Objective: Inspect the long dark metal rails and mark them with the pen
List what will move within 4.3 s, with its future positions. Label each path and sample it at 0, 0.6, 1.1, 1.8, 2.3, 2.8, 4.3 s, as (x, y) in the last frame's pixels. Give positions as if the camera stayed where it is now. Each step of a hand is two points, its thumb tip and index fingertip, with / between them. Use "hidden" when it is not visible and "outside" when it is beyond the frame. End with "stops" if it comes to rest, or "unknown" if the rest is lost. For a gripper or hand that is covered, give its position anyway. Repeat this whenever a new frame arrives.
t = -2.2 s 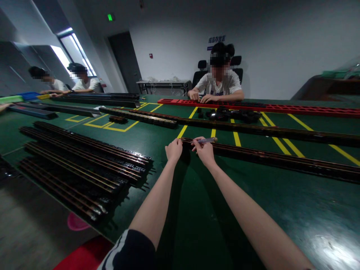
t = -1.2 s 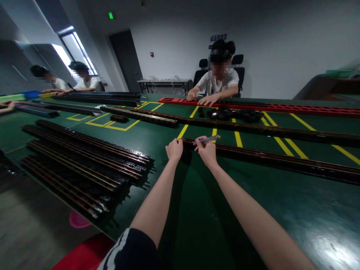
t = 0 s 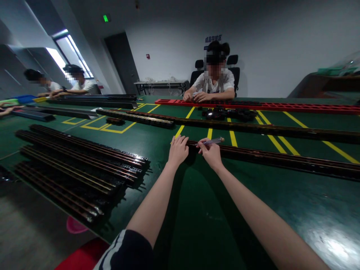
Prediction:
purple-grey marker pen: (212, 142) (213, 140) (217, 142) (224, 144) stops
long dark metal rail: (262, 157) (261, 157) (266, 157) (271, 159) (274, 159) stops
left hand: (184, 146)/(188, 138) (185, 147)/(189, 140) (186, 148)/(193, 139) (193, 148)/(195, 142) stops
right hand: (198, 142)/(198, 145) (198, 140)/(199, 145) (202, 141)/(203, 146) (208, 143)/(209, 147) stops

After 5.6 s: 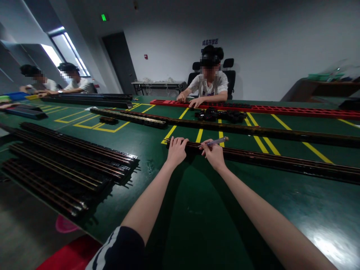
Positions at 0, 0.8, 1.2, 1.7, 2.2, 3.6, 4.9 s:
purple-grey marker pen: (215, 142) (217, 142) (220, 142) (223, 143) (226, 145) (231, 145) (231, 140)
long dark metal rail: (258, 159) (259, 159) (260, 159) (261, 159) (262, 160) (267, 161) (267, 161)
left hand: (182, 147)/(188, 141) (184, 148)/(190, 141) (189, 148)/(191, 142) (193, 148)/(195, 140) (197, 151)/(199, 144) stops
right hand: (201, 141)/(201, 147) (202, 142)/(204, 146) (204, 141)/(205, 146) (207, 142)/(208, 147) (210, 143)/(210, 148) (216, 143)/(215, 148) (217, 142)/(216, 146)

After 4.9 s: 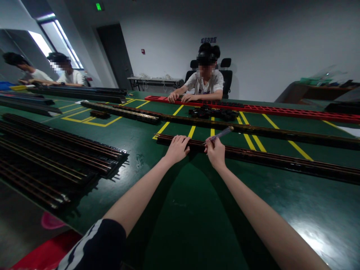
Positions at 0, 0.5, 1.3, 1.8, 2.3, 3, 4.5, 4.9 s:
purple-grey marker pen: (219, 136) (217, 136) (215, 139) (215, 142) (220, 143) stops
long dark metal rail: (253, 157) (252, 157) (250, 161) stops
left hand: (188, 147)/(190, 139) (190, 146)/(190, 139) (186, 149)/(187, 143) (180, 149)/(183, 143) (189, 144)/(190, 146) stops
right hand: (205, 137)/(205, 142) (204, 138)/(204, 142) (200, 142)/(201, 146) (199, 145)/(200, 148) (203, 145)/(204, 148) stops

